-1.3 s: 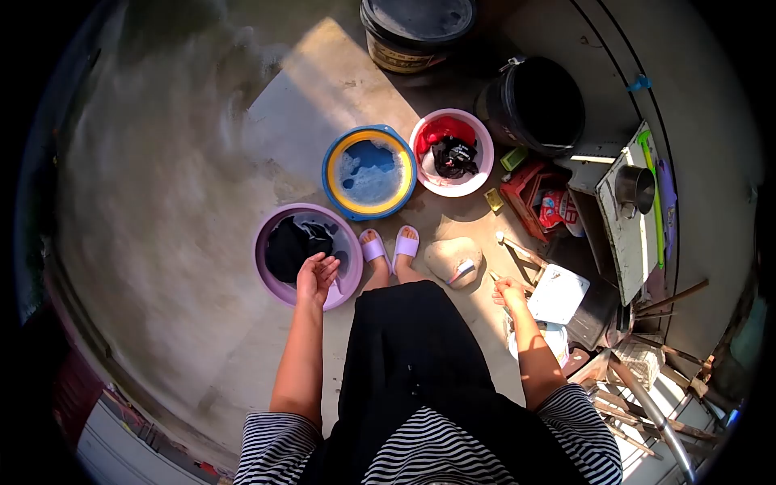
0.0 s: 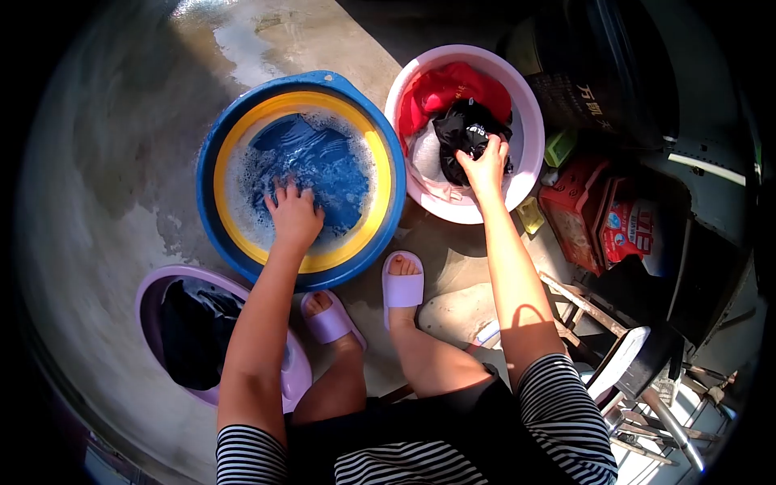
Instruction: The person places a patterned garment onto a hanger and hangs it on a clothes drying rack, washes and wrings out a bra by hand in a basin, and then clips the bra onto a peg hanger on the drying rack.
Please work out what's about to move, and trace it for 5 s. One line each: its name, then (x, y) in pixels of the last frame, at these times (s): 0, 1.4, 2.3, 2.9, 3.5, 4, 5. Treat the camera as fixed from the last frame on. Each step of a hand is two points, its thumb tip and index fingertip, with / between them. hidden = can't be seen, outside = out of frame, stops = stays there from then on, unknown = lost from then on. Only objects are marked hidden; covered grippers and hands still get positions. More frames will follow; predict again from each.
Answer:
pale pink bra: (428, 158) (444, 175) (479, 172) (468, 173) (475, 165) (444, 159) (466, 166)
black garment with white lettering: (469, 138) (463, 97) (453, 98) stops
left hand: (316, 214)/(308, 190) (443, 195)/(444, 163) (469, 167)/(471, 141) (461, 175)/(472, 154) (456, 148)/(450, 158) (431, 142)/(443, 141) (444, 143)/(461, 156)
right hand: (457, 154)/(490, 132) (470, 113)/(487, 92) (489, 171)/(489, 155) (471, 147)/(490, 150) (480, 165)/(485, 164) (458, 143)/(462, 150) (450, 197)/(457, 190)

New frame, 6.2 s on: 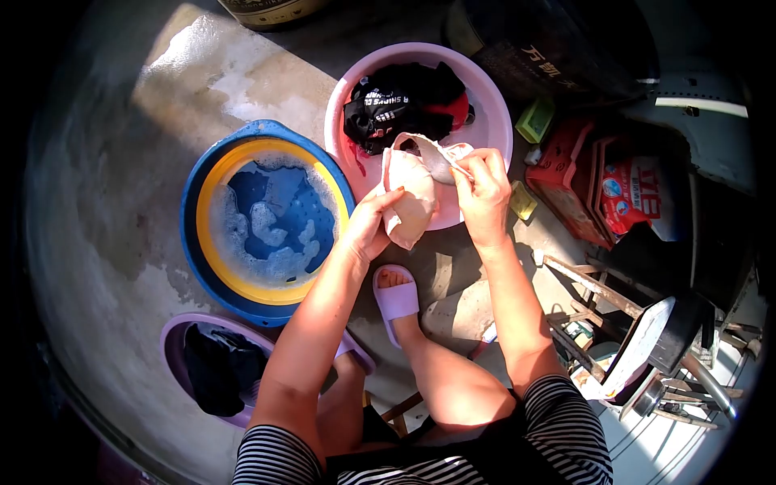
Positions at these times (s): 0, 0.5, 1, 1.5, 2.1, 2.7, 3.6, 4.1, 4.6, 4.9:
pale pink bra: (413, 188) (402, 183) (427, 190) (424, 168) (429, 170) (411, 174) (416, 173) (402, 173) (397, 170) (423, 178)
left hand: (405, 194)/(410, 173) (390, 184)/(393, 167) (420, 185)/(432, 165) (423, 195)/(431, 166) (412, 169)/(405, 166) (395, 162)/(405, 157) (420, 185)/(410, 157) (379, 143)/(410, 143) (392, 149)/(399, 160) (402, 160)/(370, 151)
right hand: (458, 169)/(463, 164) (446, 192)/(446, 187) (450, 186)/(424, 151) (441, 156)/(447, 157) (441, 162)/(448, 160) (421, 139)/(426, 154) (436, 162)/(444, 166) (395, 198)/(408, 199) (401, 172)/(401, 178) (460, 155)/(450, 162)

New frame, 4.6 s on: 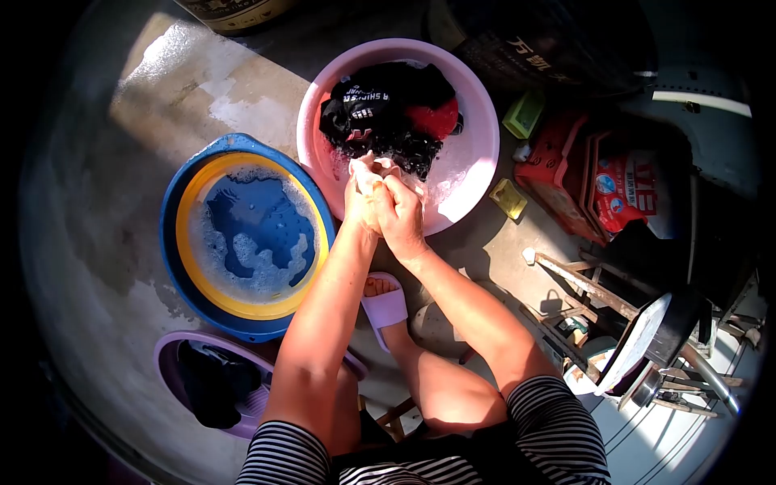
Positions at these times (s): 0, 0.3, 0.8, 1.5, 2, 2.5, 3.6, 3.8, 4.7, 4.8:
pale pink bra: (377, 179) (408, 184) (402, 180) (393, 180) (406, 175) (405, 176) (397, 173) (390, 175) (374, 177) (368, 173)
left hand: (372, 156)/(380, 168) (384, 167)/(350, 158) (400, 183)/(380, 153) (381, 160)/(392, 161) (370, 165)/(340, 161) (395, 174)/(378, 153) (401, 193)/(369, 148) (403, 202)/(391, 159) (375, 148)/(385, 155) (357, 149)/(383, 150)
right hand: (380, 184)/(381, 189) (446, 158)/(436, 165) (415, 164)/(408, 166) (403, 155)/(401, 154) (438, 162)/(440, 168) (417, 169)/(420, 159) (420, 170)/(419, 171) (406, 177)/(418, 171) (388, 157)/(390, 164) (369, 180)/(374, 184)

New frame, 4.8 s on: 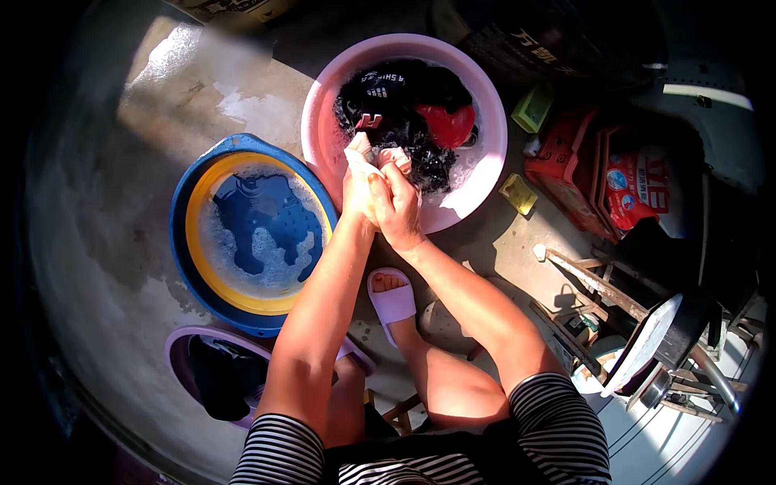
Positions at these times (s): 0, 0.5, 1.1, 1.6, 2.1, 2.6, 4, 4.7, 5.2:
pale pink bra: (375, 170) (394, 166) (376, 178) (368, 177) (393, 169) (404, 172) (380, 184) (405, 195) (372, 201)
left hand: (363, 145)/(390, 147) (405, 197)/(394, 153) (361, 138)/(383, 160) (366, 152)/(377, 156) (408, 196)/(398, 152) (396, 173)/(371, 143) (334, 166)/(360, 148) (397, 189)/(405, 181) (341, 149)/(388, 159)
right hand: (375, 177)/(380, 181) (412, 167)/(424, 165) (366, 198)/(377, 192) (375, 162)/(371, 156) (413, 168)/(422, 162) (418, 169)/(429, 159) (431, 170)/(408, 166) (408, 196)/(407, 182) (363, 242)/(363, 235)

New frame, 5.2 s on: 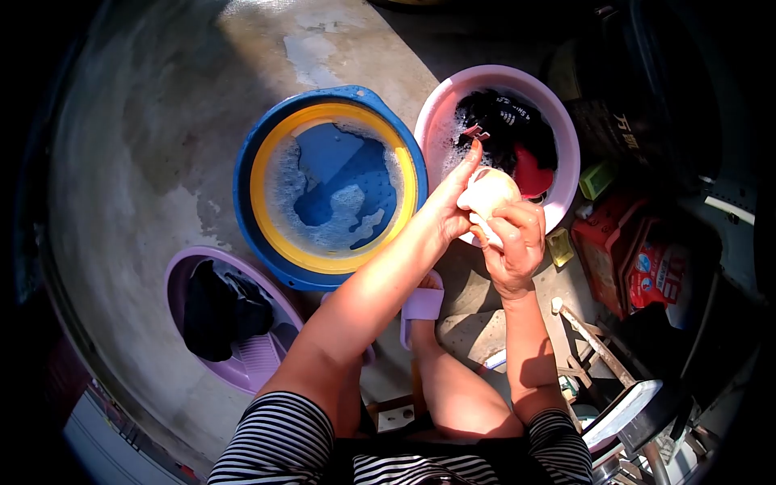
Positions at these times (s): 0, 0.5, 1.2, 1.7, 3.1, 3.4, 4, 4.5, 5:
pale pink bra: (491, 199) (506, 180) (495, 187) (503, 198) (501, 193) (514, 188) (533, 218) (528, 218) (522, 230)
left hand: (475, 147)/(506, 172) (517, 178)/(504, 169) (486, 181)/(494, 141) (481, 204)/(487, 155) (490, 134)/(488, 132) (519, 138)/(521, 157) (574, 269)/(548, 249) (574, 272)/(541, 243) (544, 330)/(529, 303)
right hand: (474, 229)/(488, 221) (524, 181)/(509, 173) (522, 182)/(507, 182) (524, 200)/(534, 189) (528, 181)/(532, 193) (545, 185)/(541, 171) (537, 160)/(533, 183) (553, 172)/(537, 167) (514, 166)/(515, 192)

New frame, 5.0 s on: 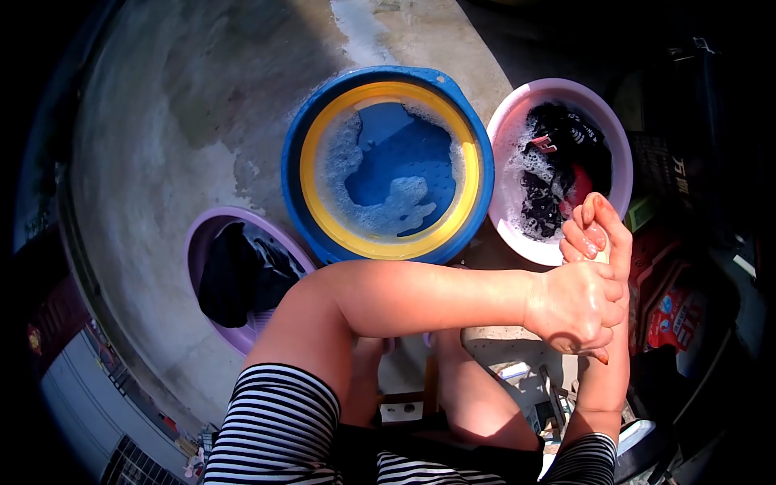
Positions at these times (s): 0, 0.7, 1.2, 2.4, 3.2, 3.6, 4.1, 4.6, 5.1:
pale pink bra: (594, 257) (571, 267) (560, 272) (497, 229) (456, 222) (416, 348) hidden hidden hidden
left hand: (591, 356)/(584, 328) (570, 352)/(566, 333) (550, 340)/(551, 326) (473, 200)/(453, 152) (434, 219)/(446, 200) (330, 323)/(360, 297) unknown
right hand: (599, 194)/(596, 219) (555, 213)/(558, 239) (531, 223)/(541, 245) (545, 250)/(547, 223) (486, 241)/(472, 197) (463, 380)/(474, 316) unknown

